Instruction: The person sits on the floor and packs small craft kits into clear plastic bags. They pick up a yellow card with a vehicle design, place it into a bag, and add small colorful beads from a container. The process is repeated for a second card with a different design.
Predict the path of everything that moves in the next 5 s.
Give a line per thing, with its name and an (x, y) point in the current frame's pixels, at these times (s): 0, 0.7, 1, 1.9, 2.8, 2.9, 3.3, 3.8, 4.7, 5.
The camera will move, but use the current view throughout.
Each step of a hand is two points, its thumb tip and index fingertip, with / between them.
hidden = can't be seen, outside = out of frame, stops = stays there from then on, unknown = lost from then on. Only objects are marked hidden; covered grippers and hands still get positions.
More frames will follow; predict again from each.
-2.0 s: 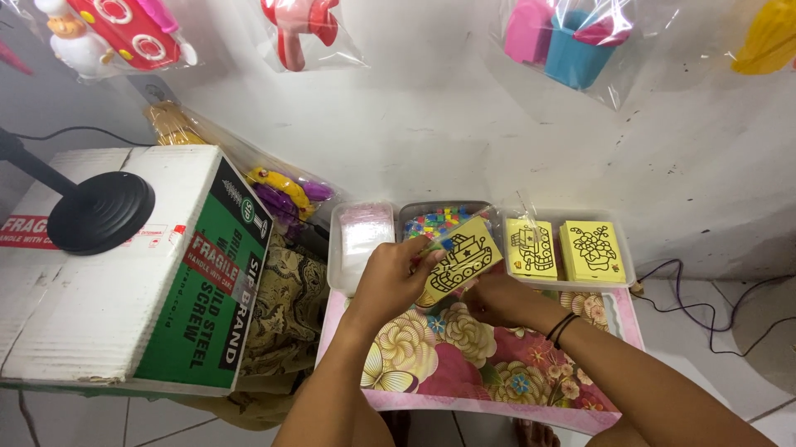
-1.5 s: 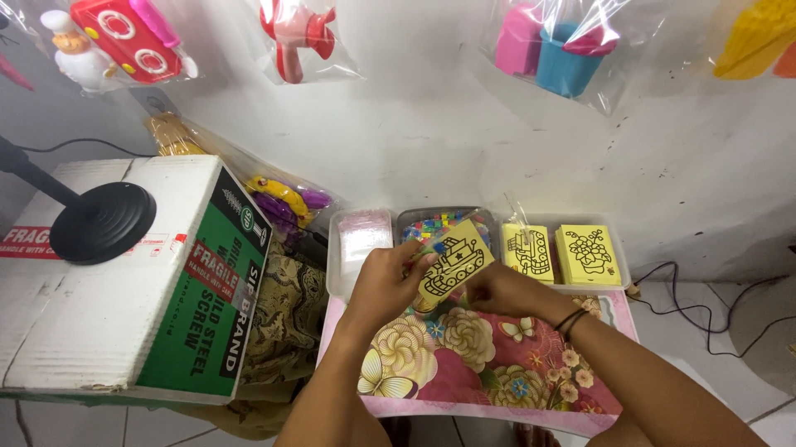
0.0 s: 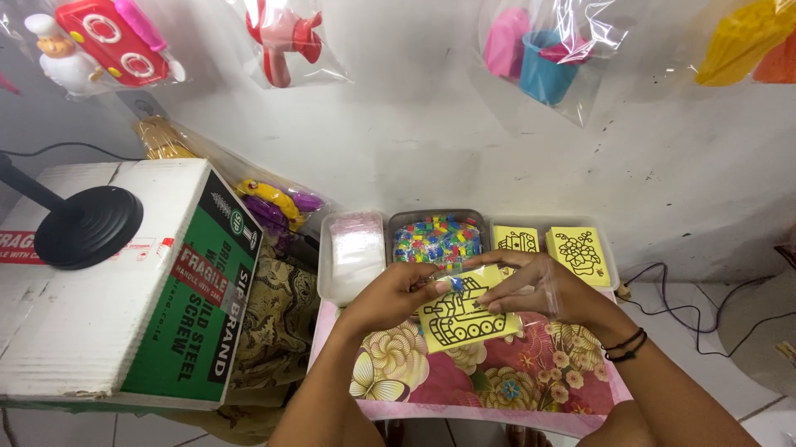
clear bag with yellow ship card and colorful pieces: (466, 309) (464, 295) (462, 289) (477, 290) (467, 277) (468, 280) (470, 291) stops
left hand: (442, 285)/(442, 296) (430, 273)/(431, 287) (434, 272)/(435, 285) (449, 263)/(434, 217) (444, 262)/(447, 262) (442, 265)/(447, 264) (437, 262)/(443, 262) (456, 278)/(453, 243) (441, 268)/(448, 273) (439, 262)/(444, 272)
right hand: (487, 313)/(476, 306) (543, 253)/(508, 277) (549, 239)/(484, 278) (502, 269)/(530, 192) (496, 261)/(494, 256) (494, 261)/(491, 256) (493, 263)/(487, 261) stops

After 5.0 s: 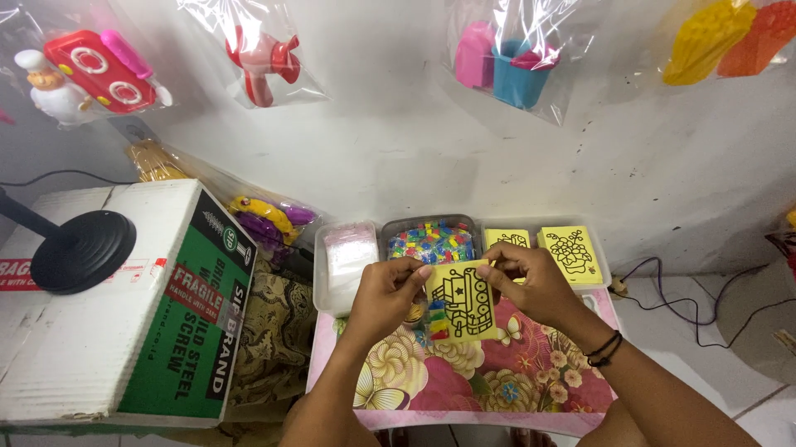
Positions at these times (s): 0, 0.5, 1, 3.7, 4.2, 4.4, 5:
clear bag with yellow ship card and colorful pieces: (459, 300) (474, 294) (614, 274) (641, 368) (644, 368) (644, 368) (654, 377)
left hand: (429, 269)/(435, 278) (437, 266)/(443, 288) (451, 285)/(446, 303) unknown
right hand: (481, 270)/(476, 269) (492, 270)/(499, 268) (614, 249)/(627, 264) (614, 396)/(613, 381) (619, 396)/(615, 382) (617, 394)/(615, 382) (662, 366)/(657, 359)

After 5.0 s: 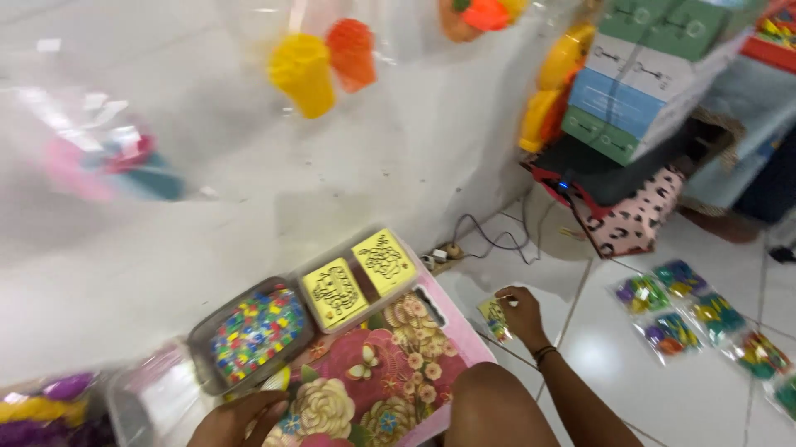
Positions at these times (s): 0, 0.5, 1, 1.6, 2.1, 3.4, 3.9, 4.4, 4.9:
clear bag with yellow ship card and colorful pieces: (496, 318) (421, 384) stops
small clear plastic bag: hidden hidden hidden (173, 378) (163, 394) (255, 425) (244, 398) (226, 378) (212, 383)
left hand: (284, 403)/(287, 398) (270, 398)/(274, 400) (223, 394)/(236, 381) (198, 384)/(201, 386) (190, 399)/(196, 390) (230, 431)/(246, 421) (268, 444)/(277, 428) (233, 413)/(215, 391) (199, 397)/(193, 391)
right hand: (502, 300)/(496, 297) (401, 296)/(396, 294) (335, 418)/(345, 400) (363, 400)/(366, 404) (358, 400)/(360, 397) (287, 416)/(236, 397) (298, 366)/(250, 364) (277, 374)/(224, 370) (254, 372)/(216, 361)

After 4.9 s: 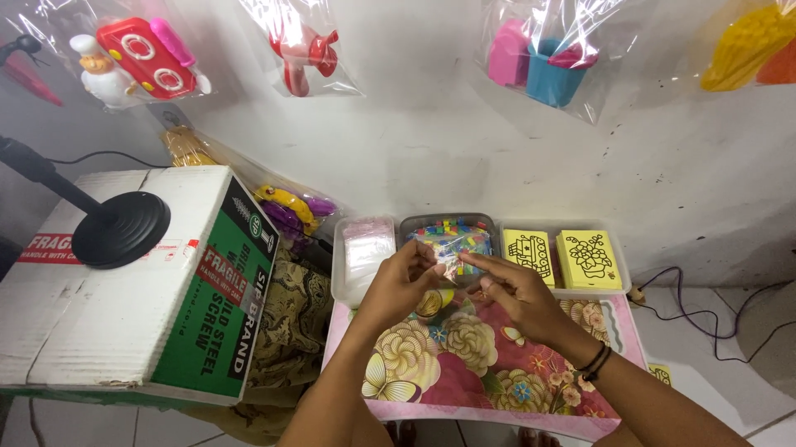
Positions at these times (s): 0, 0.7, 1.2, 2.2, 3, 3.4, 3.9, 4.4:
yellow card with grape design: (588, 258) (588, 258) (588, 258) (588, 258) (588, 258) (588, 258) (588, 258) (647, 250)
small clear plastic bag: (455, 267) (460, 275) (463, 297) (465, 297) (465, 313) (457, 306) (466, 287) (468, 281)
left hand: (443, 270)/(435, 264) (449, 289)/(446, 287) (459, 294)/(457, 296) (452, 301)/(448, 295) (450, 305)/(444, 307) (451, 302)/(446, 300) (450, 295)/(431, 306) (448, 297)/(433, 305)
right hand: (488, 280)/(464, 254) (482, 287)/(501, 221) (484, 295)/(487, 245) (496, 292)/(484, 307) (498, 303)/(489, 332) (525, 263)/(521, 263) (572, 283)/(583, 286) (572, 283)/(574, 285)

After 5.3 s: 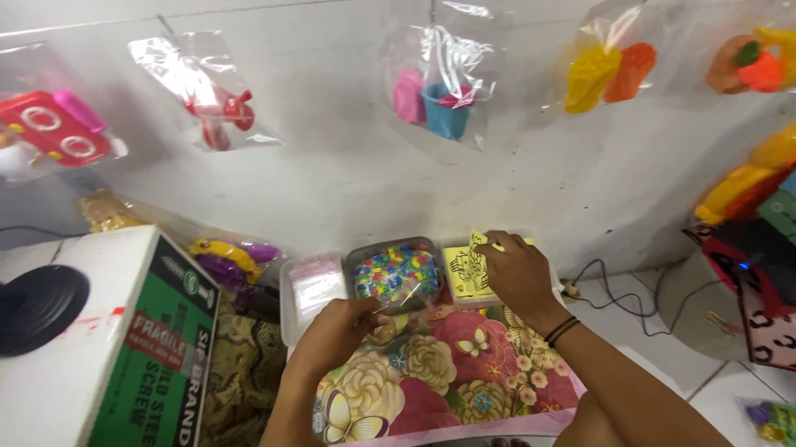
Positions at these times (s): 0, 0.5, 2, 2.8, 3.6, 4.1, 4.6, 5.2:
yellow card with grape design: (494, 248) (452, 272) (444, 314) (438, 323) (416, 324) (408, 293) (402, 297) (393, 315)
small clear plastic bag: (404, 305) (396, 310) (406, 326) (411, 328) (413, 329) (404, 304) (403, 304) (406, 313)
left hand: (379, 317)/(376, 327) (375, 319)/(374, 319) (384, 331)/(399, 324) (389, 332)/(395, 324) (408, 334)/(412, 328) (383, 307)/(381, 309) (391, 305)/(389, 307) (397, 307)/(394, 310)
right hand: (494, 257)/(477, 251) (472, 272)/(455, 256) (456, 295)/(437, 275) (451, 309)/(426, 285) (437, 322)/(414, 296) (451, 279)/(444, 252) (448, 285)/(434, 268) (434, 304)/(421, 285)

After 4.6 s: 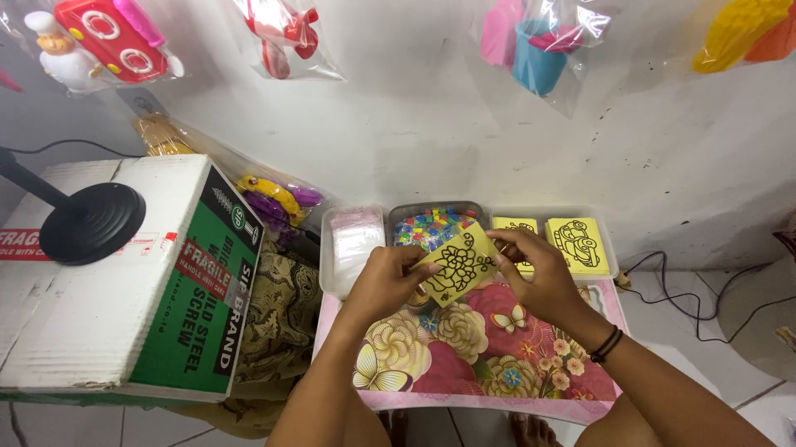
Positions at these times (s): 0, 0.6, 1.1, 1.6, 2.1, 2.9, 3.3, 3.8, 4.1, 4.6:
yellow card with grape design: (458, 263) (448, 281) (448, 285) (444, 296) (440, 303) (415, 265) (413, 260) (414, 264) (417, 265) (420, 267)
small clear plastic bag: (448, 269) (451, 278) (452, 280) (457, 286) (454, 290) (434, 253) (431, 247) (433, 251) (438, 252) (440, 254)
left hand: (435, 269)/(432, 270) (441, 271)/(437, 273) (441, 269)/(436, 274) (449, 271)/(445, 274) (452, 276)/(449, 277) (413, 278)/(412, 242) (416, 268)/(415, 236) (413, 276)/(416, 244) stops
right hand: (499, 257)/(487, 236) (483, 274)/(471, 252) (484, 271)/(469, 255) (482, 288)/(472, 275) (477, 297)/(470, 281) (490, 248)/(476, 252) (471, 311)/(455, 293) (446, 317)/(427, 299) (442, 317)/(425, 300) (438, 320)/(424, 305)

